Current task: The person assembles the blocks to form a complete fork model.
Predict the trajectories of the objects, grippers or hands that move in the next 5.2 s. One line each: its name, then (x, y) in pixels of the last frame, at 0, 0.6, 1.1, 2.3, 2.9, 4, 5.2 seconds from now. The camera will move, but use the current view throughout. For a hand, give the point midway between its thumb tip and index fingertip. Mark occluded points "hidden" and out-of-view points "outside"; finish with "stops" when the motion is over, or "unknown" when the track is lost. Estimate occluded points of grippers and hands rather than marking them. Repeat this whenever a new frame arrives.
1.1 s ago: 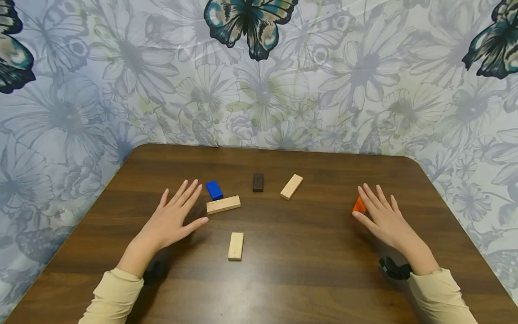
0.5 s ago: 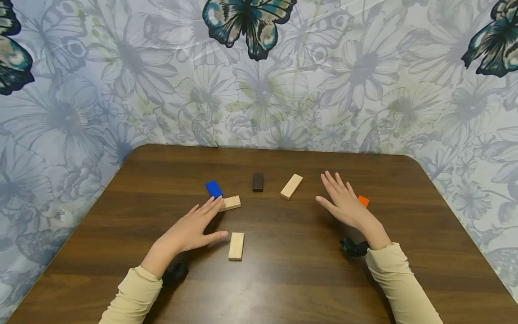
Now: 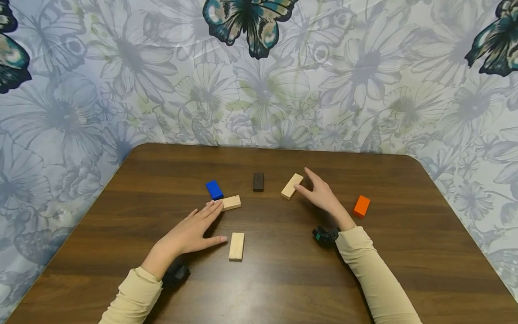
long light wooden block: (292, 186) (291, 185) (288, 182) (304, 200) (295, 224) stops
right hand: (293, 176) (284, 182) (282, 179) (300, 195) (289, 220) (286, 224) (286, 230)

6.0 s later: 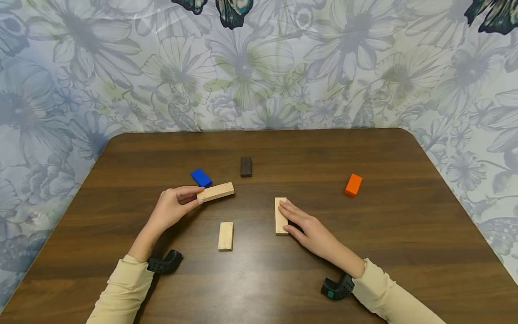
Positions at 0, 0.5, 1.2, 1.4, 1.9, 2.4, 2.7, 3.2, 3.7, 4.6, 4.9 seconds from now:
long light wooden block: (215, 193) (246, 184) (277, 191) stops
short light wooden block: (226, 236) (226, 236) (241, 233) stops
left hand: (197, 195) (227, 186) (259, 189) (260, 191) stops

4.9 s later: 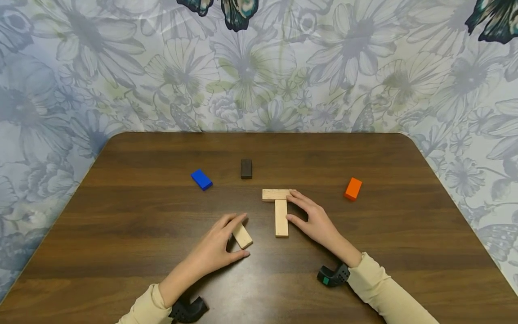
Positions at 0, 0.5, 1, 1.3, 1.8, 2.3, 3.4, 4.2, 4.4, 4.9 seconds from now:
short light wooden block: (242, 235) (240, 233) (233, 225) (231, 221) (251, 226) (278, 248) (280, 255) (283, 253) stops
left hand: (242, 233) (239, 232) (226, 224) (225, 220) (245, 226) (273, 247) (269, 254) (274, 255) (277, 253) (283, 255)

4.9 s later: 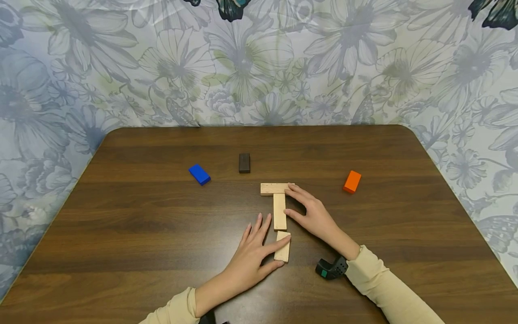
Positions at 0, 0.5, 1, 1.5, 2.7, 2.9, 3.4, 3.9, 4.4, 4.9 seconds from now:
orange block: (352, 182) (352, 182) (352, 182) (352, 182) (352, 182) (352, 182) (351, 182) (350, 179) (344, 174) (302, 169)

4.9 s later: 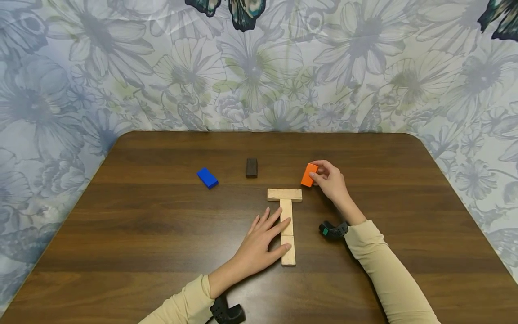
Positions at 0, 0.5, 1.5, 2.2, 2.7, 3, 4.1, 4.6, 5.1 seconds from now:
right hand: (304, 169) (298, 170) (296, 174) (296, 197) (282, 229) stops

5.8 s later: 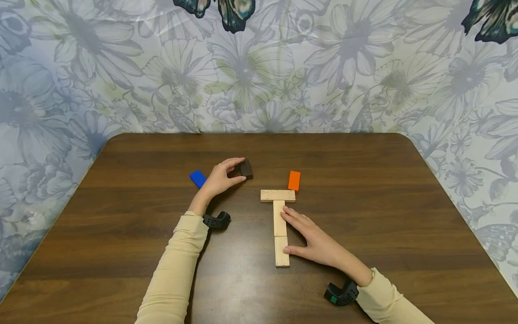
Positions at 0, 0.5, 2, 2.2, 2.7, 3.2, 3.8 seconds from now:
dark brown block: (246, 169) (264, 168) (278, 179) stops
left hand: (238, 168) (256, 169) (271, 175) (272, 176) (263, 164) (206, 160) (194, 176)

